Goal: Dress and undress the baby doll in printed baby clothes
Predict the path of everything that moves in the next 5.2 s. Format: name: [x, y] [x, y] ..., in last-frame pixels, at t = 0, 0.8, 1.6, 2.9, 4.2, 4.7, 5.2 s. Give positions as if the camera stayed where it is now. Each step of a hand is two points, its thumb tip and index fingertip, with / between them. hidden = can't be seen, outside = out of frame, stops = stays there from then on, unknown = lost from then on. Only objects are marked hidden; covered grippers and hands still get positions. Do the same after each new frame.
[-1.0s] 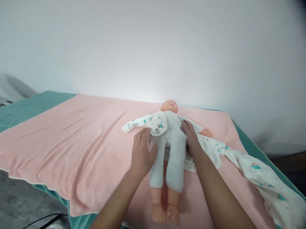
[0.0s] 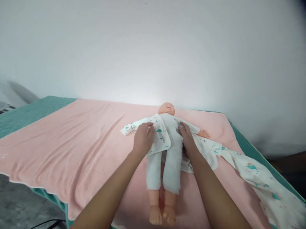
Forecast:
baby doll: [170, 141] [169, 140] [168, 139] [166, 142] hidden [167, 144] [164, 143]
printed white baby shirt: [160, 134] [159, 133] [159, 133] hidden [180, 134] [161, 137] [165, 135]
left hand: [152, 127]/[154, 126] [130, 133]/[127, 132] [127, 121]/[125, 115] [190, 128]/[192, 124] unknown
right hand: [179, 126]/[180, 123] [179, 126]/[180, 123] [189, 126]/[190, 131] unknown

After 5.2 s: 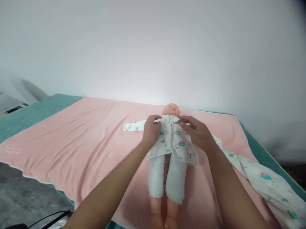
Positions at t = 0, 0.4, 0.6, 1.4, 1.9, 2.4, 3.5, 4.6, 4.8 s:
printed white baby shirt: [171, 137] [151, 155] [154, 162] [169, 163] [176, 164] [167, 140] [162, 124] [138, 125] [146, 131]
left hand: [159, 123]/[162, 119] [148, 165]/[147, 153] [150, 164]/[150, 156] [153, 164]/[153, 161] [142, 164]/[147, 166] [151, 130]/[158, 130] [126, 123]/[123, 119] [157, 142]/[162, 138] [151, 137]/[153, 136]
right hand: [179, 127]/[175, 121] [182, 153]/[184, 139] [190, 166]/[194, 152] [192, 164]/[191, 160] [197, 175]/[193, 164] [196, 136]/[194, 134] [214, 138]/[224, 133] [173, 141]/[173, 131] [170, 147]/[171, 141]

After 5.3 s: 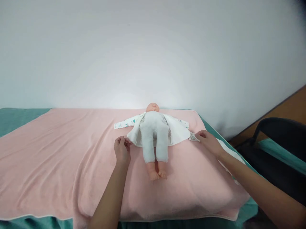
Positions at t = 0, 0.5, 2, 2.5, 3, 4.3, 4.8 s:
printed white baby pants: [229, 153] [225, 157] [158, 224] [148, 220] [149, 200] [155, 185] [160, 195]
left hand: [125, 137]/[124, 138] [144, 150]/[146, 152] [140, 143]/[142, 95] [146, 137]/[138, 122] [147, 130]/[137, 141] [162, 159]/[164, 151] [163, 175]/[164, 172]
right hand: [196, 135]/[197, 135] [212, 141]/[216, 141] [198, 134]/[183, 145] [184, 138]/[187, 138] [151, 165]/[152, 155] [162, 154]/[156, 147] [169, 181]/[164, 172]

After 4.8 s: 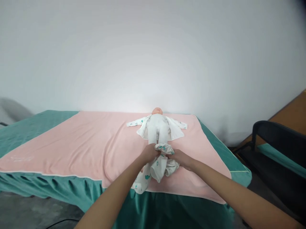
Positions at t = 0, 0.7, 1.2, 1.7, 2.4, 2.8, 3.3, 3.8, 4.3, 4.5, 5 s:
printed white baby pants: [159, 164] [163, 153] [161, 146] [161, 142] [158, 142] [158, 141] [157, 140] [158, 139] [161, 143] [161, 148] [162, 154]
left hand: [162, 153]/[162, 152] [168, 137]/[171, 139] [164, 131]/[164, 129] [159, 129]/[158, 128] [155, 126]/[154, 127] [158, 127]/[157, 128] [153, 124]/[155, 125] [155, 125]/[158, 127] [152, 133]/[155, 130] [154, 146]/[156, 140] [156, 157]/[156, 159]
right hand: [165, 156]/[163, 153] [174, 149]/[170, 143] [173, 133]/[171, 130] [172, 130]/[171, 129] [165, 129]/[163, 125] [160, 123]/[159, 124] [157, 133]/[156, 133] [157, 131]/[154, 128] [157, 137]/[154, 136] [158, 140]/[157, 140] [159, 144]/[158, 144]

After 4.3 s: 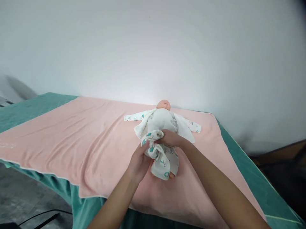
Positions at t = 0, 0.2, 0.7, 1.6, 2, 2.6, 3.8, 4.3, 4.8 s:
printed white baby pants: [160, 155] [160, 162] [160, 169] [157, 167] [158, 166] [152, 158] [153, 160] [152, 163] [152, 159]
left hand: [148, 140]/[154, 135] [147, 163]/[152, 152] [148, 178]/[149, 176] [145, 171]/[146, 170] [140, 158]/[141, 159] [147, 139]/[146, 134] [145, 169]/[149, 162] [144, 172]/[141, 161] [143, 167]/[139, 154]
right hand: [155, 143]/[153, 141] [157, 146]/[156, 146] [159, 151]/[157, 151] [156, 152]/[155, 151] [154, 153]/[156, 151] [152, 153]/[153, 148] [153, 154]/[154, 152] [153, 153]/[154, 149] [155, 146]/[153, 145]

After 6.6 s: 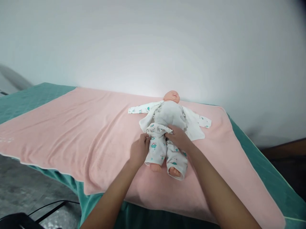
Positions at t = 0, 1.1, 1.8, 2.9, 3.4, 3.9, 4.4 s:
printed white baby pants: [164, 148] [165, 145] [166, 140] stops
left hand: [149, 139]/[149, 138] [164, 123]/[162, 126] [158, 112]/[156, 115] [159, 112]/[159, 107] [161, 110]/[158, 107] [161, 109]/[161, 105] [162, 114]/[162, 112]
right hand: [167, 134]/[165, 133] [169, 128]/[169, 129] [180, 120]/[182, 125] [181, 114]/[182, 112] [181, 112]/[181, 105] [181, 111]/[181, 106] [176, 115]/[175, 109]

